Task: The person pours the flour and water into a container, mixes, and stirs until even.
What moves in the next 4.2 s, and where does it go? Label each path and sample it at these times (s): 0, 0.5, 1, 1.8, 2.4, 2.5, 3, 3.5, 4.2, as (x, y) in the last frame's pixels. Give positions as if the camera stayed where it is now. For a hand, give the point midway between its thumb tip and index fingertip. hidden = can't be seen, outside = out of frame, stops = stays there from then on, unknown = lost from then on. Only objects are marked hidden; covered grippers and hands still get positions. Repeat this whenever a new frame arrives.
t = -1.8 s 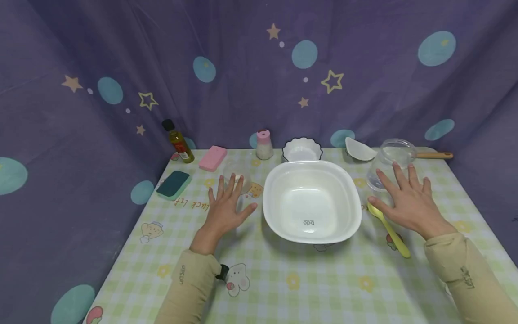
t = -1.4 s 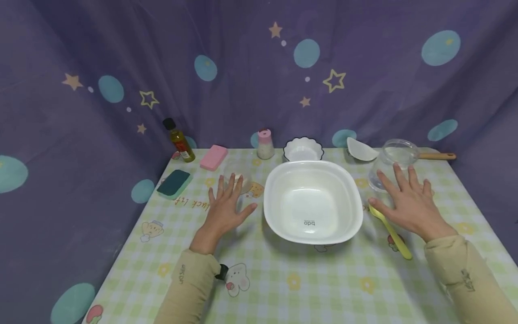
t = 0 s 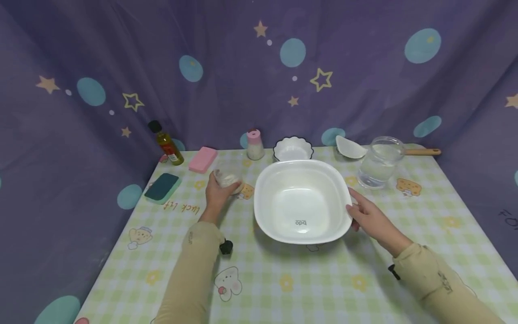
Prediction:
small clear cup of flour: (227, 178) (224, 174) (233, 161) (281, 173) (290, 181) (290, 182) (293, 185) (294, 188) (294, 192)
left hand: (223, 176) (218, 173) (227, 164) (269, 172) (276, 179) (277, 180) (282, 178) (283, 181) (284, 183)

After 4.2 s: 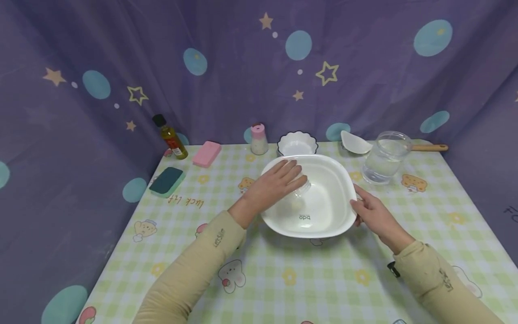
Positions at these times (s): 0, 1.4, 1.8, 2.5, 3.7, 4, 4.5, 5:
small clear cup of flour: (299, 187) (238, 153) (233, 164) (232, 176) stops
left hand: (289, 178) (232, 152) (227, 165) (222, 172) (268, 204) stops
right hand: (345, 191) (345, 192) (345, 191) (344, 190) (346, 191) (347, 193) (381, 185) (391, 159)

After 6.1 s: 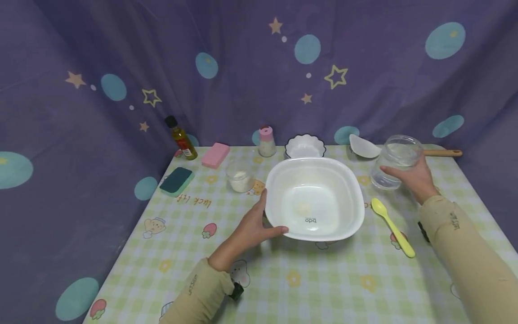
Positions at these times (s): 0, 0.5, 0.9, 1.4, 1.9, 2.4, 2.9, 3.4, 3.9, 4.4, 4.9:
clear water jar: (397, 162) (397, 162) (396, 163) (394, 162) (382, 162) (371, 162) (359, 162) (350, 163) (347, 162) (344, 163) (342, 162)
right hand: (396, 155) (395, 156) (393, 156) (388, 155) (376, 160) (367, 162) (357, 165) (351, 167) (349, 167) (346, 168) (344, 167)

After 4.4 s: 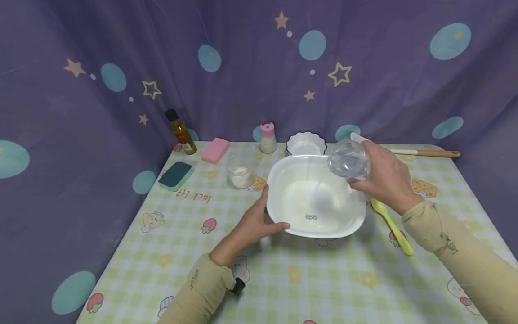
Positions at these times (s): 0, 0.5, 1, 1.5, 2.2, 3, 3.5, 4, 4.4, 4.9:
clear water jar: (349, 160) (347, 160) (346, 160) (345, 161) (344, 161) (344, 162) (344, 162) (350, 159) (370, 152) (395, 152)
right hand: (349, 165) (348, 165) (346, 164) (346, 164) (345, 164) (344, 165) (345, 165) (349, 163) (365, 152) (387, 147)

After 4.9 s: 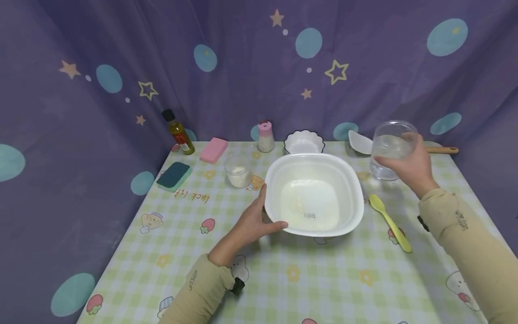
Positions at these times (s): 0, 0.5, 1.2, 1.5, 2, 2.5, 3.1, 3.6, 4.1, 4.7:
clear water jar: (393, 149) (400, 158) stops
yellow plastic spoon: (391, 222) (391, 222) (391, 222) (391, 222) (391, 222) (390, 221) (388, 219) (400, 198) (394, 175) (347, 185)
right hand: (385, 145) (394, 151) (406, 160) (409, 178) (396, 220) (398, 238) (397, 240) (407, 218) (406, 190) (361, 190)

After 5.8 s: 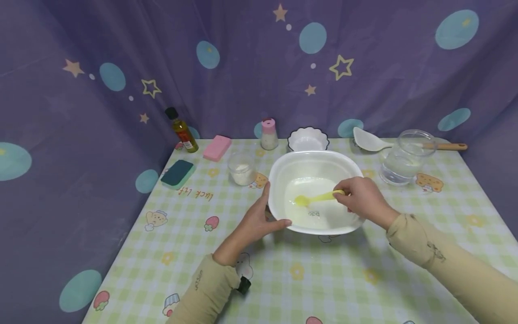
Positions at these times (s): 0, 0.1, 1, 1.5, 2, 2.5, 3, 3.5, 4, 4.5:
yellow plastic spoon: (321, 197) (323, 196) (326, 199) (318, 191) (330, 179) (350, 192) (335, 205) (324, 195) (335, 186) (347, 189)
right hand: (329, 195) (331, 193) (334, 195) (325, 190) (336, 179) (357, 188) (343, 201) (334, 194) (342, 187) (354, 188)

